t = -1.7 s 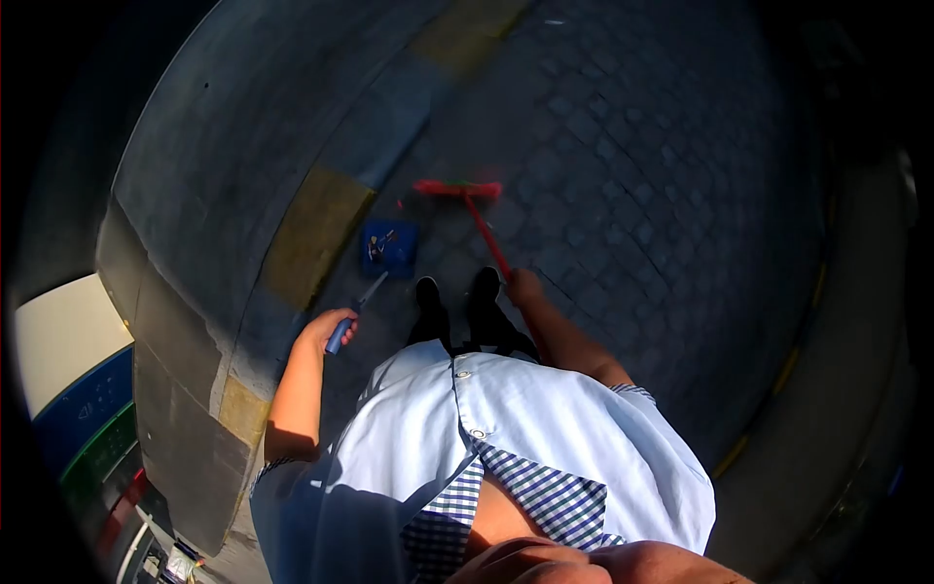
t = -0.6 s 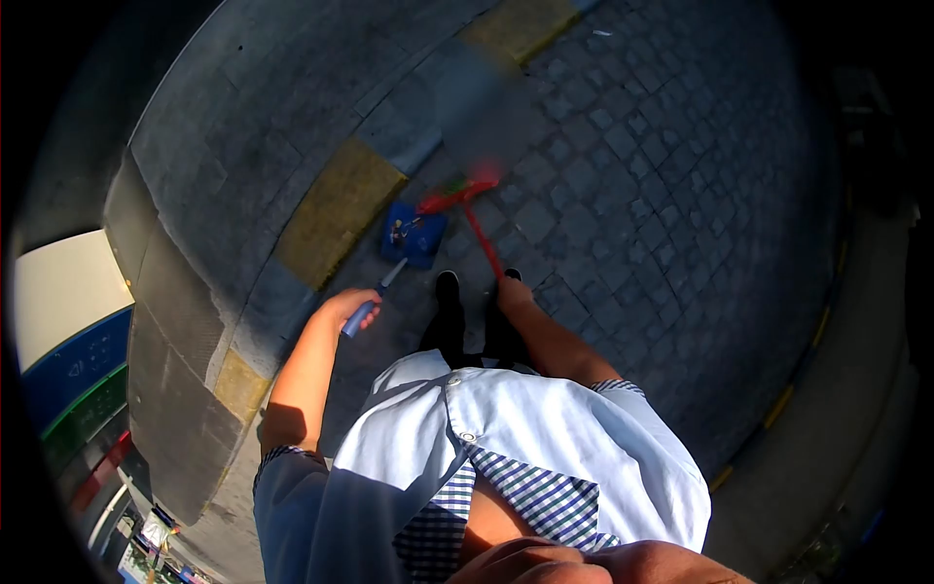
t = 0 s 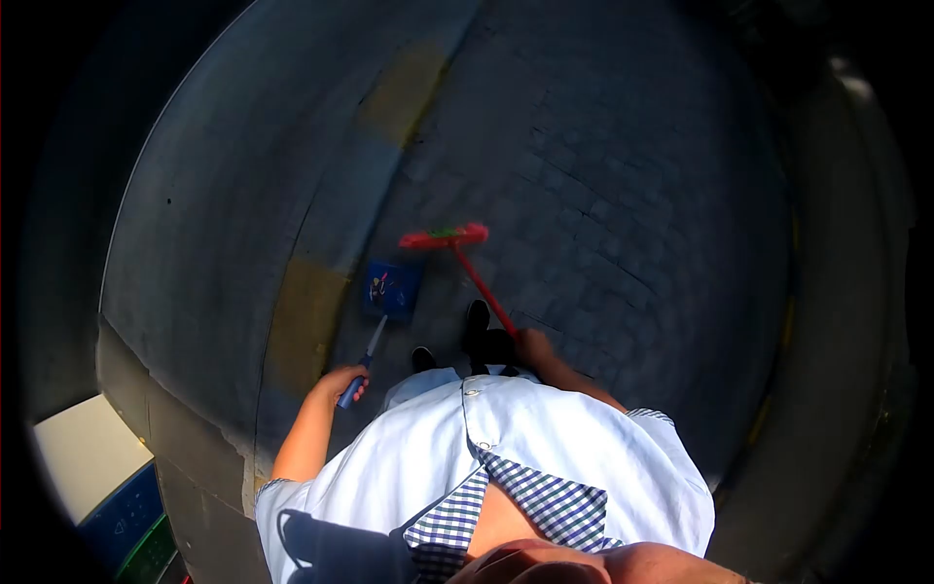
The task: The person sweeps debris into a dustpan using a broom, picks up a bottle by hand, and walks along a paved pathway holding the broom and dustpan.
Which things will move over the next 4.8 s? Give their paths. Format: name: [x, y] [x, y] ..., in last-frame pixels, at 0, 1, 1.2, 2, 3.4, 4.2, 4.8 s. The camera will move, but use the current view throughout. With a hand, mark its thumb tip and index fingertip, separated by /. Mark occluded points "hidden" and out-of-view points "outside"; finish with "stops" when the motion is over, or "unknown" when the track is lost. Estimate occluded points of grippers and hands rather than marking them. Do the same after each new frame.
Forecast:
red broom: [455, 248] [442, 320] [438, 317] [426, 287] [531, 218] [634, 149] [680, 121]
blue long-handled dustpan: [390, 291] [385, 333] [388, 335] [391, 323] [508, 201] [617, 115] [669, 83]
left hand: [366, 374]/[364, 382] [363, 368]/[360, 372] [371, 355]/[369, 358] [387, 342]/[385, 346] [466, 232]/[464, 236] [587, 118]/[585, 122] [651, 77]/[649, 79]
right hand: [513, 344]/[513, 342] [458, 389]/[460, 386] [454, 378]/[456, 374] [447, 330]/[448, 327] [530, 286]/[532, 284] [627, 189]/[625, 189] [673, 140]/[672, 141]

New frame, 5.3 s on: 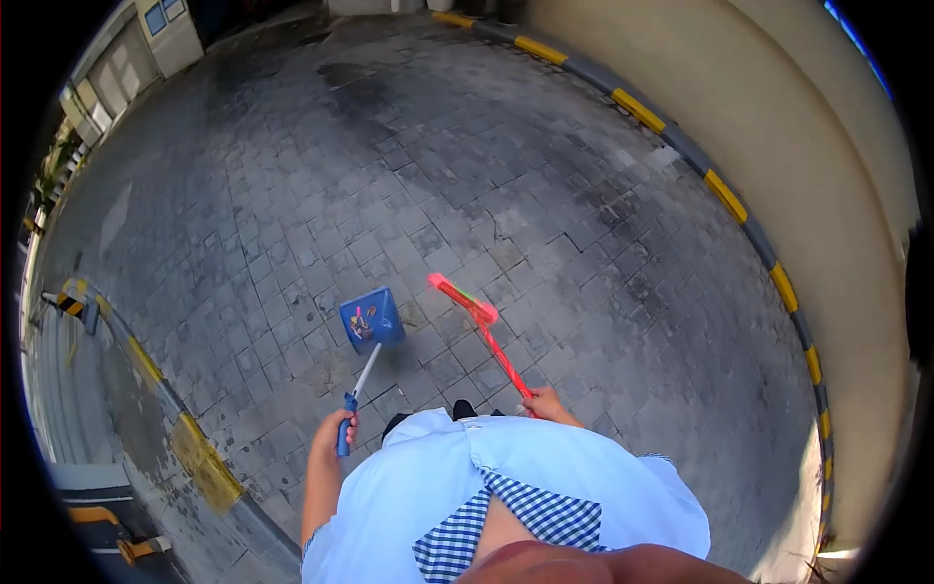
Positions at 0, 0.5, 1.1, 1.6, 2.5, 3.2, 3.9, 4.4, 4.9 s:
red broom: [480, 321] [444, 151] [429, 68] [413, 40] [425, 13] [434, 3] [447, 4] stops
blue long-handled dustpan: [372, 321] [362, 128] [379, 50] [370, 27] [400, 1] outside outside outside outside
left hand: [350, 414]/[355, 417] [341, 170]/[342, 175] [364, 68]/[365, 72] [361, 39]/[361, 41] [388, 7]/[388, 9] outside outside outside outside
right hand: [522, 403]/[521, 402] [469, 192]/[469, 194] [447, 85]/[446, 86] [424, 49]/[424, 50] [430, 18]/[430, 19] [435, 5]/[435, 7] [450, 5]/[450, 6] stops

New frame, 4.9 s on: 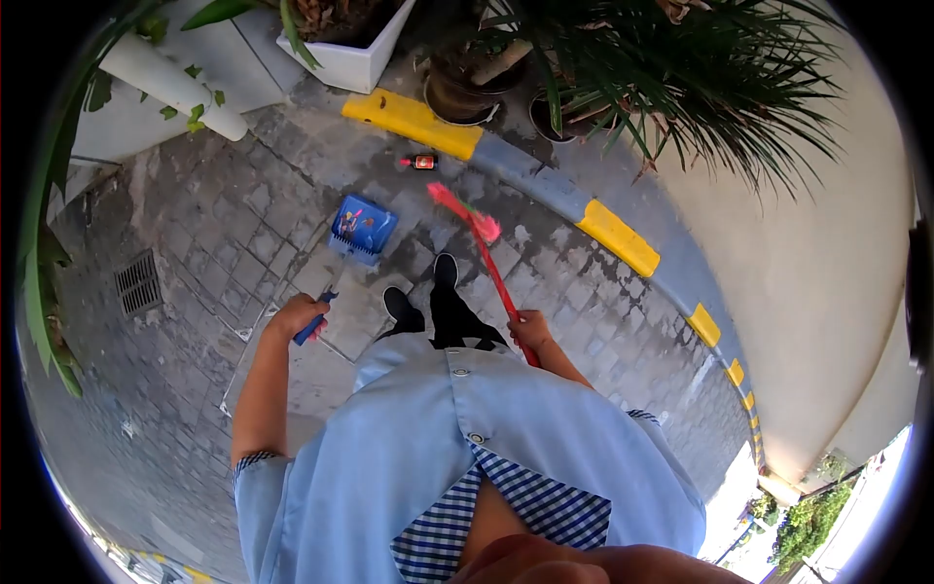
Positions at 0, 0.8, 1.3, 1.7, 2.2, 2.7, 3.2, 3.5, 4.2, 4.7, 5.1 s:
red broom: [477, 235] [505, 199] [484, 163] [464, 148] [457, 140] [436, 141] [423, 144] [427, 137] [401, 150] [401, 158] [421, 181]
blue long-handled dustpan: [362, 231] [375, 194] [348, 191] [338, 193] [335, 194] [329, 198] [329, 203] [331, 205] [309, 215] [309, 211] [325, 208]
small dark bottle with red cap: [422, 162] [422, 162] [422, 162] [422, 162] [422, 162] [422, 162] [422, 162] [422, 162] [422, 162] [303, 197] [318, 194]
left hand: [327, 309]/[324, 319] [326, 256]/[316, 255] [310, 256]/[304, 257] [311, 258]/[314, 254] [318, 257]/[316, 257] [325, 260]/[323, 259] [331, 260]/[331, 258] [332, 260]/[332, 258] [313, 265]/[315, 262] [304, 270]/[308, 265] [320, 288]/[321, 289]
right hand: [512, 325]/[511, 327] [538, 273]/[540, 272] [526, 240]/[529, 240] [513, 219]/[519, 217] [508, 209]/[511, 206] [493, 197]/[498, 196] [488, 201]/[492, 197] [489, 199]/[492, 194] [476, 200]/[479, 197] [480, 210]/[483, 203] [492, 248]/[492, 243]

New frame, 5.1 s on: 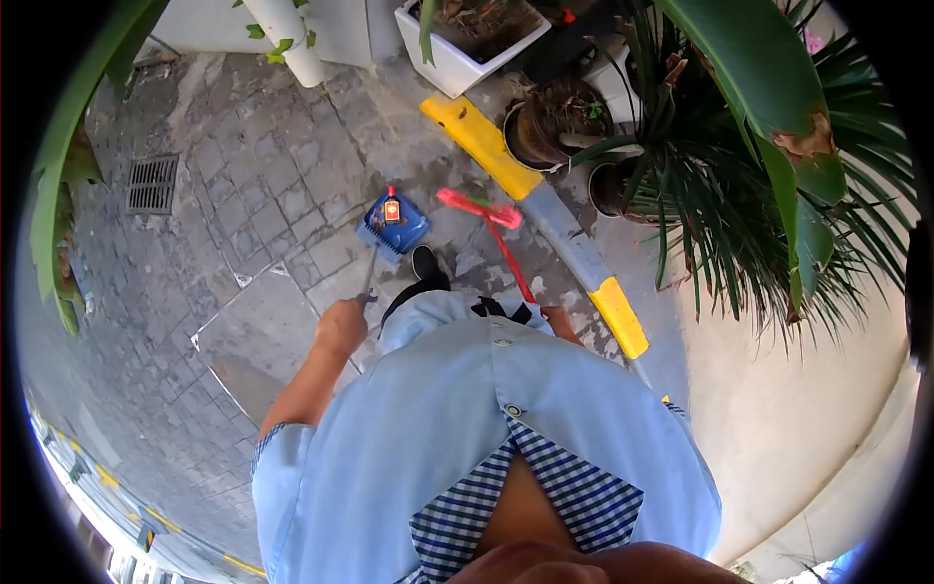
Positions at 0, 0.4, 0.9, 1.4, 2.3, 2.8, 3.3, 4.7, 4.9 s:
red broom: [489, 222] [497, 272] [494, 298] [484, 289] hidden hidden [470, 290] [473, 290] [479, 292]
blue long-handled dustpan: [393, 226] [420, 258] [416, 256] [402, 227] stops
small dark bottle with red cap: [391, 207] [423, 246] [421, 239] [443, 210] [409, 205] [414, 209] [433, 198] [404, 231] [404, 231]
left hand: [360, 316]/[359, 314] [381, 342]/[378, 340] [377, 328]/[374, 324] [416, 267]/[417, 248] [418, 218]/[403, 209] [419, 218]/[411, 212] [436, 204]/[436, 194] [411, 243]/[410, 241] [396, 258]/[395, 258]
right hand: [534, 319]/[535, 313] [524, 363]/[524, 358] [506, 387]/[508, 385] [492, 389]/[491, 389] unknown

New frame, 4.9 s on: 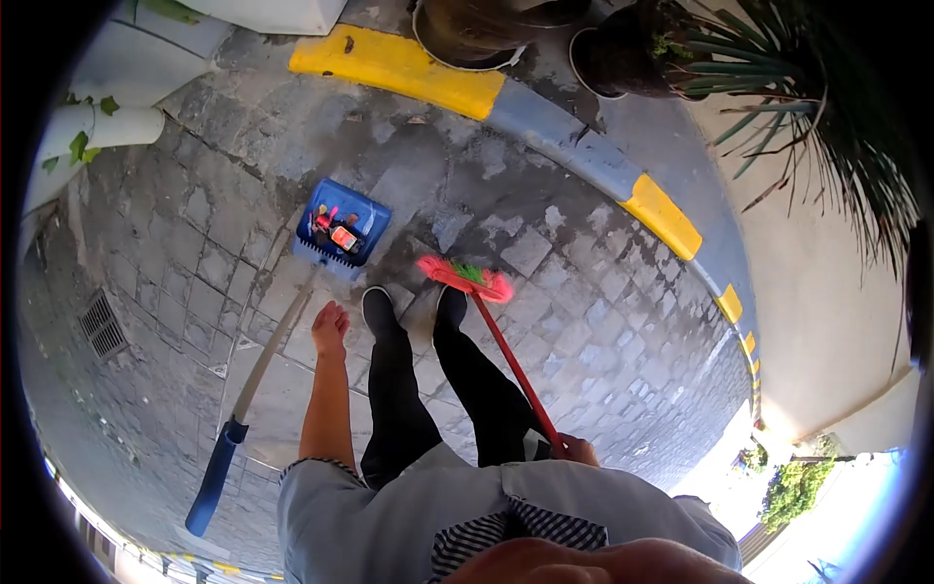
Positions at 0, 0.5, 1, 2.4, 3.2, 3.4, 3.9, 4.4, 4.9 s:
red broom: [477, 298] [523, 333] [575, 398] [639, 495] [647, 522] [645, 534] [629, 548] [609, 558] [606, 564]
blue long-handled dustpan: [341, 226] [341, 226] [448, 367] [718, 466] [701, 501] hidden hidden hidden hidden
small dark bottle with red cap: [343, 237] [343, 237] [348, 243] [636, 347] [656, 418] hidden hidden hidden hidden
left hand: [331, 307]/[333, 302] [215, 428]/[252, 412] [301, 459]/[332, 465] [727, 458]/[723, 464] [723, 488]/[719, 489] unknown
right hand: [556, 445]/[556, 435] [566, 462]/[565, 450] [551, 494]/[550, 484] [605, 523]/[596, 522] [640, 530]/[634, 528] [642, 538]/[638, 537] [636, 546]/[633, 545] [613, 557]/[610, 556] [608, 565]/[605, 564]

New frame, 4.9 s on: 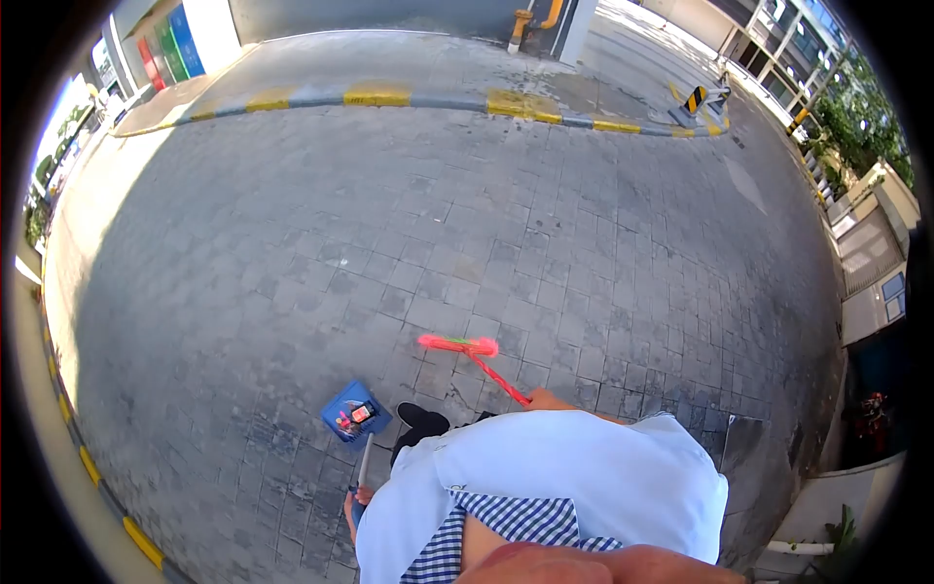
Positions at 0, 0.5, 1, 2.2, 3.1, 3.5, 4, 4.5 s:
red broom: [473, 356] [380, 211] [309, 122] [217, 79] [174, 87] [161, 93] [148, 98] [137, 102]
blue long-handled dustpan: hidden [279, 234] [238, 143] [182, 91] [150, 98] [137, 105] [127, 106] [120, 111]
small dark bottle with red cap: hidden [282, 232] [241, 142] [183, 91] [151, 97] [139, 104] [128, 105] [121, 110]
right hand: [524, 410]/[528, 408] [413, 243]/[422, 246] [333, 130]/[339, 132] [229, 73]/[231, 74] [183, 80]/[184, 81] [167, 86]/[168, 87] [154, 91]/[155, 92] [142, 96]/[143, 96]

